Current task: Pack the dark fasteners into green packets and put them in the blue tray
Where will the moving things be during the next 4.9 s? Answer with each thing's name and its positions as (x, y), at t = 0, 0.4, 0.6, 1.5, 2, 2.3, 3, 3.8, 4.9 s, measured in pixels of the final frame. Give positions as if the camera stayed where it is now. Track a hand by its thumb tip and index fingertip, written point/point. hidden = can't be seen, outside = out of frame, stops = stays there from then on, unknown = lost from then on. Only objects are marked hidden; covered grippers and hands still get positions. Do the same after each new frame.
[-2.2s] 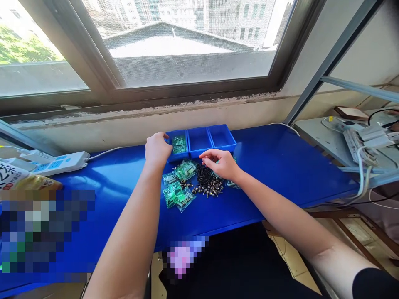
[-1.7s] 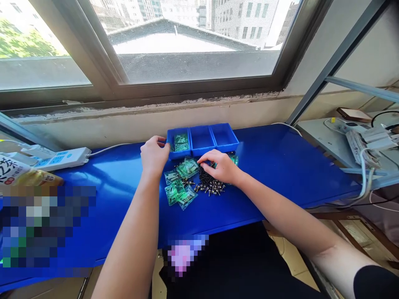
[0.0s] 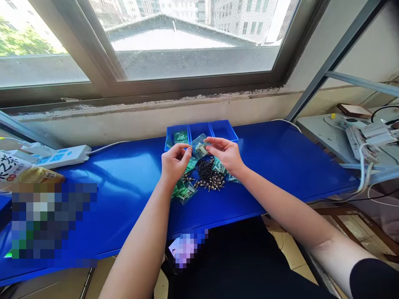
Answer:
small green plastic packet: (199, 147) (196, 156) (197, 156) (197, 156) (196, 155) (196, 156) (198, 148) stops
right hand: (207, 149)/(206, 140) (205, 151)/(204, 142) (206, 151)/(204, 144) (204, 153)/(204, 150) (205, 153)/(203, 148) (204, 154)/(202, 148) (205, 151)/(209, 150) (204, 153)/(204, 148) (204, 154)/(206, 151)

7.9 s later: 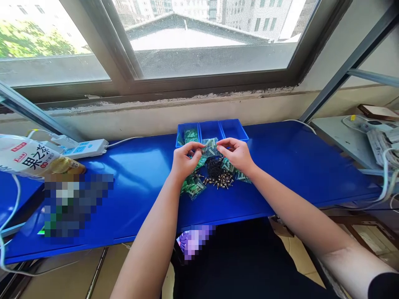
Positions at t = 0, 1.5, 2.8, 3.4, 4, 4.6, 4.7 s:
small green plastic packet: (209, 147) (206, 149) (204, 140) (166, 130) (176, 138) (186, 138) (187, 138)
left hand: (200, 150)/(206, 148) (204, 148)/(205, 147) (200, 147)/(198, 140) (166, 128)/(160, 127) (179, 136)/(178, 135) (189, 138)/(183, 138) (188, 139)/(183, 138)
right hand: (217, 147)/(216, 145) (210, 148)/(209, 149) stops

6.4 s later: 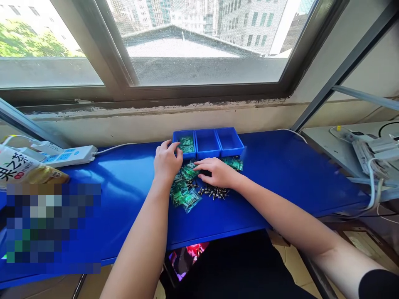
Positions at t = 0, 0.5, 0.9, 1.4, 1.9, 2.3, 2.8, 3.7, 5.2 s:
small green plastic packet: (190, 170) (191, 171) (202, 159) (205, 158) (204, 150) (203, 149) (201, 153) (205, 150) (206, 149)
left hand: (178, 150)/(181, 143) (181, 147)/(180, 140) (190, 150)/(194, 146) (203, 154)/(203, 155) (197, 152)/(198, 152) (196, 151)/(196, 152) (190, 151)/(196, 150) (199, 151)/(194, 143) (198, 153)/(195, 145)
right hand: (200, 177)/(193, 173) (198, 175)/(195, 175) (210, 152)/(207, 151) (209, 153)/(207, 144) (208, 151)/(210, 150) (209, 151)/(209, 150) (211, 151)/(208, 152) (211, 151)/(211, 147) (211, 149)/(212, 147)

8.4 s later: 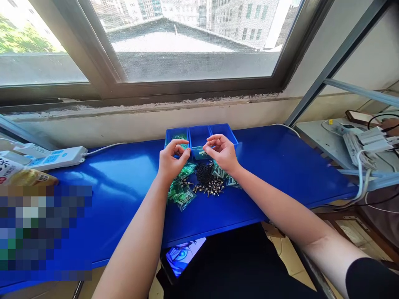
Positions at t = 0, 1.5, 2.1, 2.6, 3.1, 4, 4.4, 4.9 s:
left hand: (190, 150)/(189, 144) (194, 150)/(193, 149) (195, 149)/(194, 148) (192, 156)/(194, 151) (186, 160)/(194, 152) (188, 160)/(194, 152) (192, 155)/(194, 155) (190, 154)/(192, 149)
right hand: (203, 147)/(207, 141) (202, 149)/(202, 148) (204, 147)/(203, 147) (202, 149)/(201, 149) stops

